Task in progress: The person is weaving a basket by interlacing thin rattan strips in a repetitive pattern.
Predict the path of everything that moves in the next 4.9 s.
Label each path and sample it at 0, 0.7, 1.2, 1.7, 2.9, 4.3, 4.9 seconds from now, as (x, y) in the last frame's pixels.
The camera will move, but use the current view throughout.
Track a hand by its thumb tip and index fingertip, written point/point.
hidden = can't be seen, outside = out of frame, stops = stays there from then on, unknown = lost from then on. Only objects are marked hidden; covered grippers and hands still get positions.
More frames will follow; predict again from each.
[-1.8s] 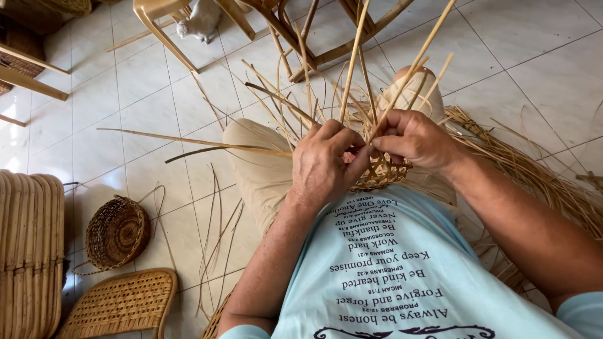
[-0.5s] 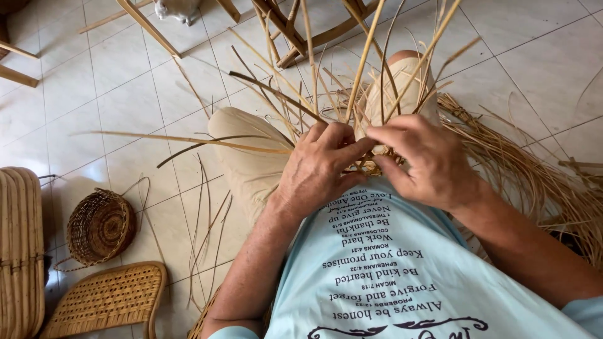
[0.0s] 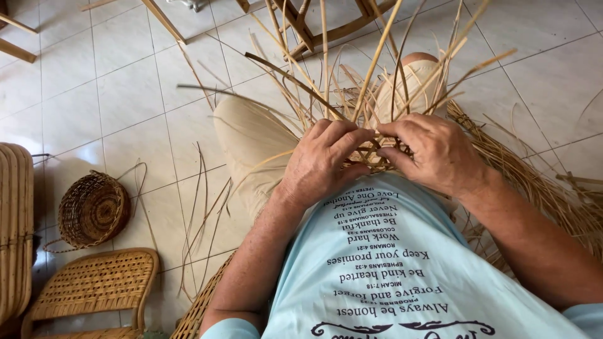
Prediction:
left hand: (375, 171)/(373, 130) (374, 160)/(372, 119) (364, 166)/(354, 154) (374, 118)/(359, 119) (369, 129)/(361, 124) (360, 163)/(361, 146) (362, 162)/(366, 146)
right hand: (380, 147)/(381, 134) (386, 138)/(387, 124) (400, 137)/(394, 132) (394, 136)/(388, 130) (387, 140)/(384, 135) (379, 120)/(382, 134) (380, 134)/(377, 130)

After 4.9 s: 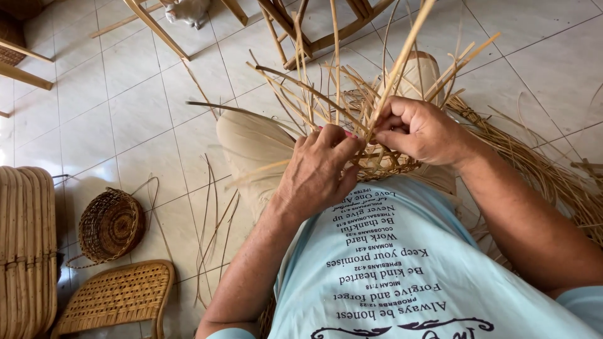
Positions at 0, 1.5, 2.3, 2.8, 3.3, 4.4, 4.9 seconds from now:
partly woven rattan basket: (377, 154) (372, 157) (373, 158) (379, 150) (367, 157) (362, 156) (368, 158)
left hand: (358, 165)/(361, 149) (359, 139)/(351, 129) (366, 167)/(372, 147) (367, 164)/(363, 132) (358, 150)/(360, 133) (371, 108)/(344, 68) (358, 146)/(357, 129)
right hand: (374, 136)/(370, 133) (387, 135)/(377, 134) (388, 138)/(367, 130) (413, 125)/(412, 102) (388, 145)/(380, 131) (372, 135)/(369, 130) (366, 133)/(363, 130)

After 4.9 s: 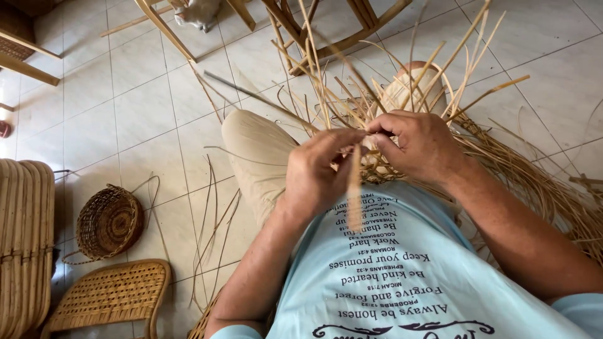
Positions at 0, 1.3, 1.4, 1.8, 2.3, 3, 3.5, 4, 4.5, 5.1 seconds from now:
partly woven rattan basket: (373, 160) (305, 175) (305, 176) (306, 173) (307, 173) (313, 171) (309, 171) (312, 170) (306, 171) (300, 175)
left hand: (364, 147)/(364, 131) (286, 164)/(288, 155) (285, 165)/(287, 155) (285, 162)/(286, 156) (291, 168)/(295, 158) (305, 162)/(296, 162) (301, 156)/(292, 153) (321, 194)/(307, 160) (320, 199)/(292, 149) (304, 204)/(287, 156)
right hand: (372, 136)/(369, 133) (276, 145)/(294, 155) (279, 145)/(294, 156) (292, 139)/(296, 150) (307, 156)/(295, 145) (297, 148)/(288, 149) (305, 144)/(288, 135) (317, 173)/(300, 147) (318, 172)/(309, 146) (311, 170)/(296, 143)

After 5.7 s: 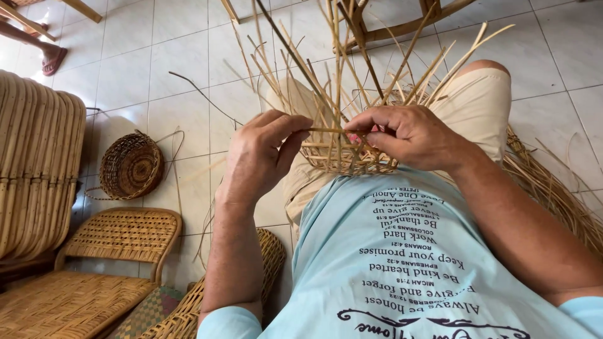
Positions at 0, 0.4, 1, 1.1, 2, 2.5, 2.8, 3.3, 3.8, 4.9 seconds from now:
partly woven rattan basket: (347, 151) (347, 151) (370, 152) (371, 152) (362, 155) (362, 149) (361, 148) (366, 151) stops
left hand: (309, 133)/(312, 127) (310, 126)/(309, 133) (360, 166)/(357, 143) (359, 167)/(357, 146) (344, 126)/(343, 124) (347, 122)/(349, 118) (357, 117)/(359, 110) (348, 116)/(352, 108) (349, 102)/(348, 91) (334, 127)/(344, 115)
right hand: (365, 134)/(346, 129) (363, 137)/(357, 131) (379, 128)/(368, 130) (381, 128)/(366, 131) (369, 143)/(364, 139) (373, 136)/(365, 132) (374, 133)/(366, 129) (371, 136)/(370, 134) (374, 130)/(368, 132) (365, 130)/(361, 131)

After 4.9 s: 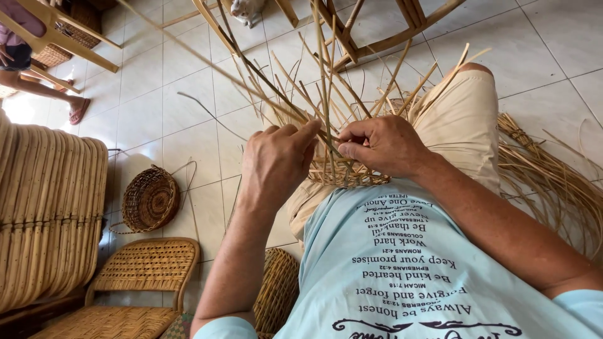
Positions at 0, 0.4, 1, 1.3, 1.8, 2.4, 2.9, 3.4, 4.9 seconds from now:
partly woven rattan basket: (343, 166) (349, 166) (354, 168) (354, 167) (352, 169) (359, 166) (355, 167) (354, 167) (337, 161)
left hand: (312, 144)/(320, 132) (328, 157)/(332, 144) (334, 176)/(339, 156) (345, 180)/(345, 151) (348, 185)/(348, 157) (351, 185)/(352, 154) (352, 184)/(349, 153) (345, 183)/(345, 153) (310, 173)/(320, 142)
right hand: (342, 143)/(339, 145) (341, 138)/(342, 148) (353, 132)/(353, 139) (352, 152)/(347, 139) (355, 156)/(342, 142) (359, 146)/(356, 145) (358, 150)/(349, 142) (358, 154)/(343, 146) (350, 157)/(345, 144)

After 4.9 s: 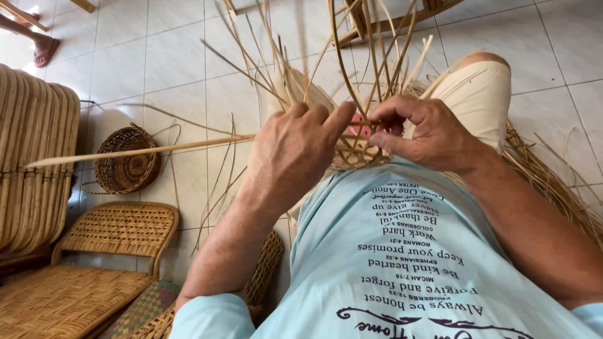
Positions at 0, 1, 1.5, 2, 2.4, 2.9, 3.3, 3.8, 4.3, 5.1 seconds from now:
partly woven rattan basket: (356, 145) (339, 147) (338, 152) (331, 150) (339, 154) (344, 156) (336, 156) (338, 156) stops
left hand: (324, 155)/(342, 121) (335, 180)/(309, 121) (328, 176)/(312, 130) (315, 197)/(306, 165) (328, 153)/(327, 115) (362, 99)/(357, 93) (361, 109)/(354, 111) (339, 122)/(338, 120) (319, 127)/(327, 121) (348, 128)/(337, 128)
right hand: (371, 142)/(367, 127) (366, 144)/(357, 127) (358, 142)/(350, 129) (357, 144)/(349, 129) (353, 147)/(347, 131) (355, 145)/(348, 126) (358, 147)/(353, 133) (358, 149)/(353, 136) (358, 147)/(354, 128) (356, 143)/(363, 123)

